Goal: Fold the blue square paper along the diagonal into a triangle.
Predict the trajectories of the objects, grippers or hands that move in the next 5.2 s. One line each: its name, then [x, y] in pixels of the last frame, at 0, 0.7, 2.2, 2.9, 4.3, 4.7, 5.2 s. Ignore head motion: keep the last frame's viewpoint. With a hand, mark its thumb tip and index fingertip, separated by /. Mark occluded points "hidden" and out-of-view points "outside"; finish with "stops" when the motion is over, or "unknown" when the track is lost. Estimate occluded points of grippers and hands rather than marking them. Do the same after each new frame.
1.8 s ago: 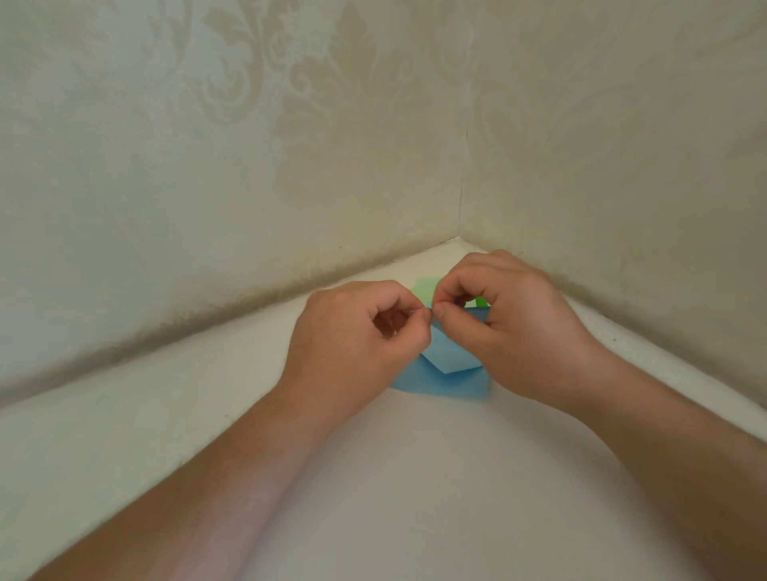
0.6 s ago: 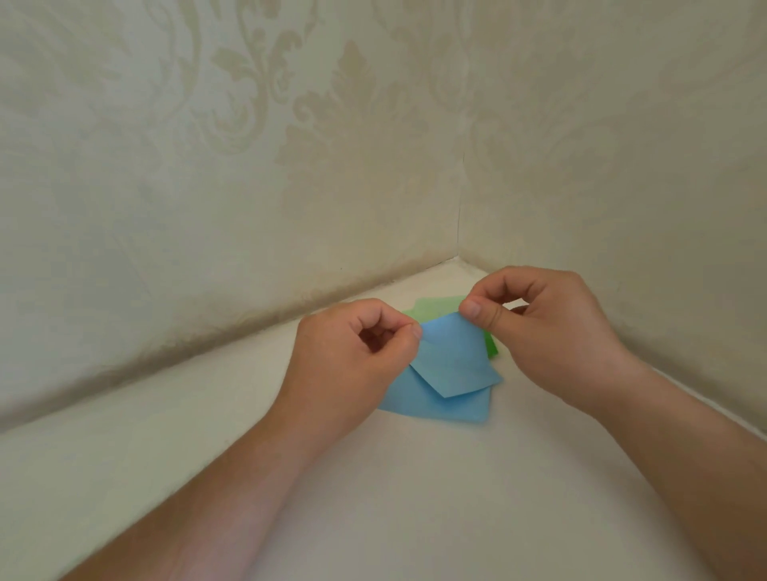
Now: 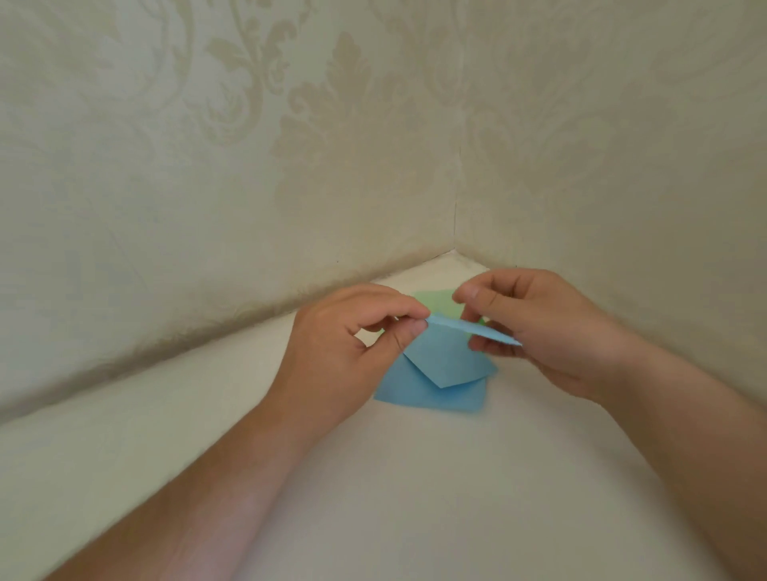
small folded blue paper triangle: [453, 325] [441, 324] [444, 332] [421, 317] [397, 332] [412, 323] [414, 325]
left hand: [417, 319]/[422, 313] [409, 322]/[416, 325] [410, 323]/[418, 326] [406, 304]/[416, 298] [407, 323]/[409, 325] [388, 312]/[402, 311] [374, 311]/[393, 310]
right hand: [461, 291]/[458, 310] [432, 317]/[431, 315] [433, 319]/[434, 325] [433, 308]/[436, 314] [435, 313]/[436, 320] [454, 303]/[453, 311] [469, 295]/[472, 306]

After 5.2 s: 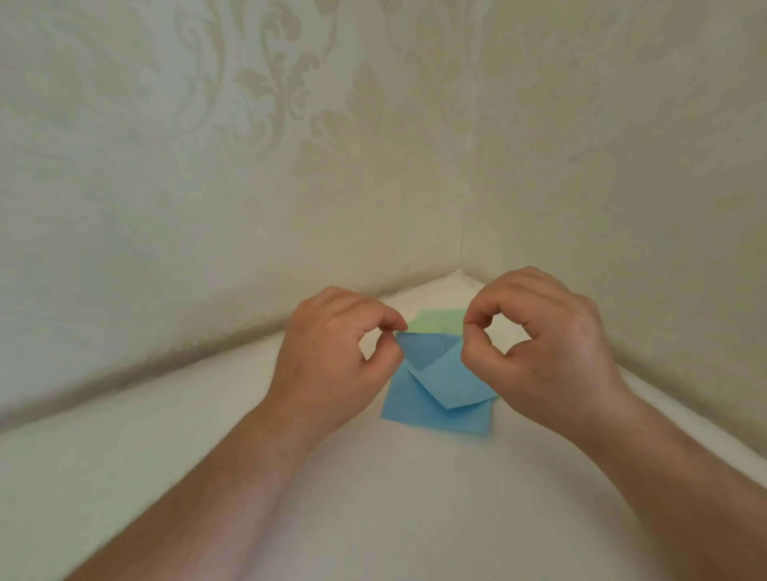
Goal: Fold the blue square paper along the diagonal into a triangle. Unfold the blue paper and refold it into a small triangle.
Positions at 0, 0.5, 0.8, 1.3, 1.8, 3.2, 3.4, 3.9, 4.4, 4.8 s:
small folded blue paper triangle: [424, 346] [440, 389] [443, 434] [406, 347] [358, 313] [299, 351] stops
light blue paper sheet: [452, 379] [452, 379] [452, 379] [452, 379] [452, 379] [434, 371] [425, 341] [429, 312] [433, 303] [443, 313]
creased blue paper sheet: [434, 411] [434, 411] [434, 411] [434, 411] [434, 411] [452, 432] [431, 462] stops
left hand: [385, 330]/[403, 329] [420, 398]/[437, 354] [439, 434]/[436, 379] [407, 319]/[403, 331] [342, 304]/[337, 301] [442, 377]/[435, 298] [427, 323]/[410, 272] [415, 331]/[427, 304] [416, 330]/[424, 314] [415, 331]/[420, 317]
right hand: [478, 318]/[481, 329] [454, 346]/[459, 353] [430, 411]/[451, 406] [426, 359]/[434, 369] [395, 315]/[398, 322] [452, 323]/[460, 354] [446, 353]/[436, 338] [468, 303]/[442, 307] [471, 304]/[468, 310] [488, 320]/[460, 305]

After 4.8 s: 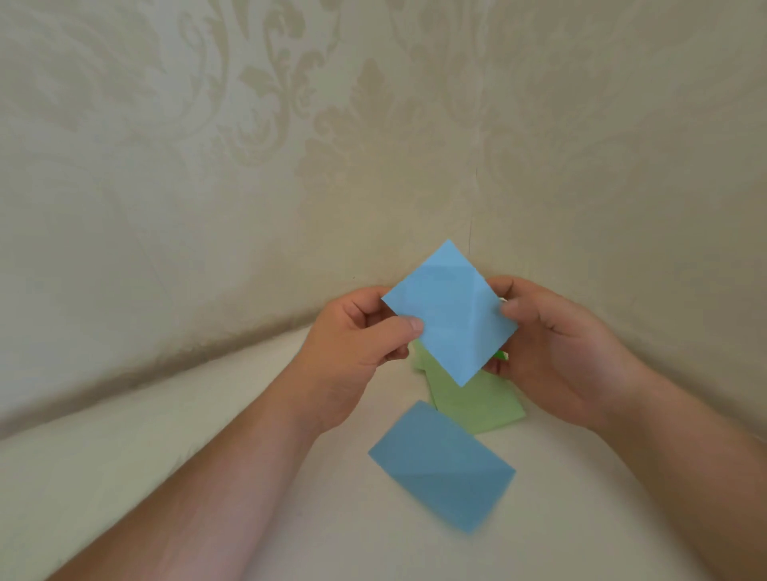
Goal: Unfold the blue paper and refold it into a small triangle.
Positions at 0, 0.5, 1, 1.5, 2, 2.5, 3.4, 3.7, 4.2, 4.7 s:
light blue paper sheet: [452, 311] [439, 343] [455, 305] [419, 333] [423, 331] [435, 317] [464, 300] [463, 313] [464, 317] [467, 317]
left hand: [423, 330]/[428, 316] [417, 314]/[427, 331] [414, 335]/[424, 329] [389, 300]/[411, 302] [406, 309]/[402, 268] [410, 316]/[425, 301] [428, 333]/[448, 309] [428, 318]/[441, 304] [435, 325]/[442, 308] [440, 325]/[447, 308]
right hand: [498, 319]/[468, 304] [461, 322]/[459, 313] [490, 290]/[483, 293] [443, 370]/[437, 352] [440, 382]/[422, 349] [445, 358]/[428, 328] [462, 318]/[472, 332] [451, 327]/[474, 340] [448, 324]/[471, 330] [451, 319]/[477, 330]

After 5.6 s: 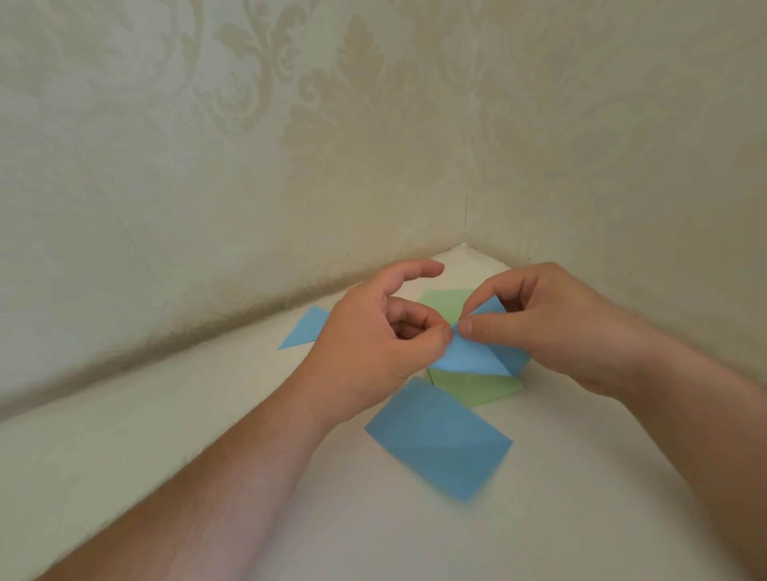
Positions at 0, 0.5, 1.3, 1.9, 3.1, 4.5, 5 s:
light blue paper sheet: [484, 347] [484, 312] [481, 294] [480, 298] [464, 292] [472, 298] [472, 296]
left hand: [447, 329]/[446, 270] [454, 323]/[452, 288] [429, 285]/[411, 251] [413, 275]/[413, 253] [453, 302]/[450, 311] [476, 330]/[459, 345] [478, 337]/[472, 345]
right hand: [458, 329]/[460, 331] [472, 286]/[477, 294] [478, 268]/[482, 268] [474, 270]/[479, 279] [468, 270]/[470, 273] stops

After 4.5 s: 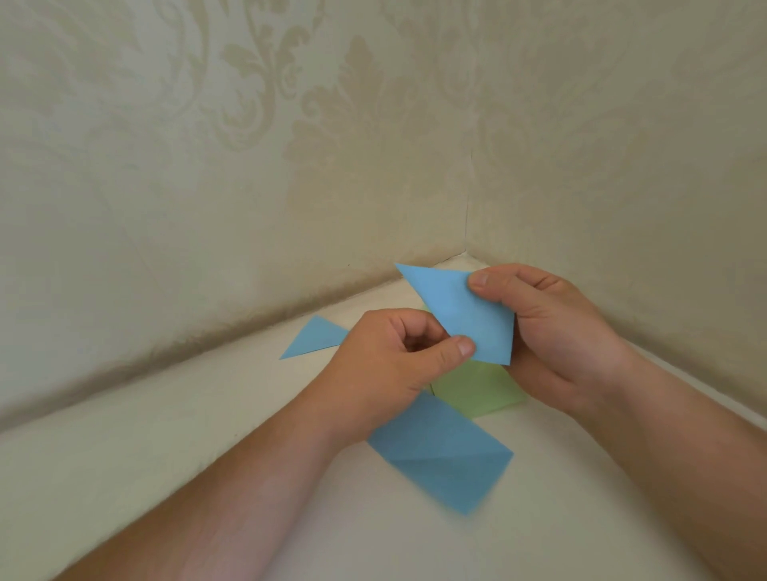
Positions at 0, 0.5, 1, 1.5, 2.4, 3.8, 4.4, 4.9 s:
light blue paper sheet: [471, 309] [471, 307] [466, 310] [467, 311] [463, 316] [473, 308] [460, 302] [444, 290]
left hand: [476, 341]/[459, 356] [478, 349]/[471, 356] [440, 307]/[438, 318] [421, 295]/[422, 312] [399, 275]/[403, 294] [466, 327]/[436, 291] [424, 314]/[432, 298] [417, 305]/[419, 285]
right hand: [469, 278]/[472, 286] [470, 278]/[474, 285] [466, 283]/[469, 285] [465, 286]/[469, 288] [459, 289]/[470, 293] [472, 277]/[475, 288] [448, 317]/[457, 288] [466, 311]/[461, 292]

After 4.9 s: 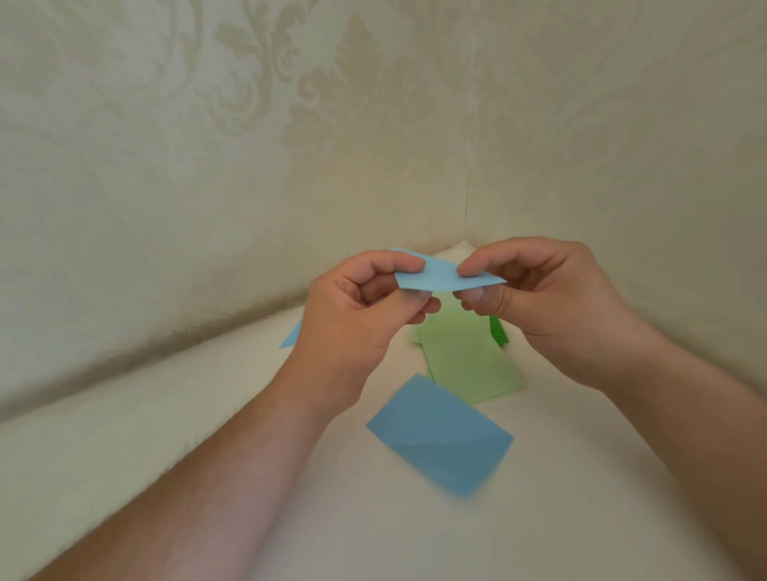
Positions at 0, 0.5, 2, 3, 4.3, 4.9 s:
light blue paper sheet: [445, 276] [453, 260] [440, 269] [445, 287] [442, 277] [443, 294]
left hand: [418, 291]/[420, 270] [425, 275]/[428, 273] [415, 277]/[406, 288] [451, 292]/[445, 275] [421, 273]/[432, 262] [442, 285]/[446, 283]
right hand: [467, 296]/[462, 276] [476, 263]/[453, 273] [463, 275]/[482, 254] [469, 265]/[477, 270] [472, 276]/[471, 272] [453, 292]/[457, 290]

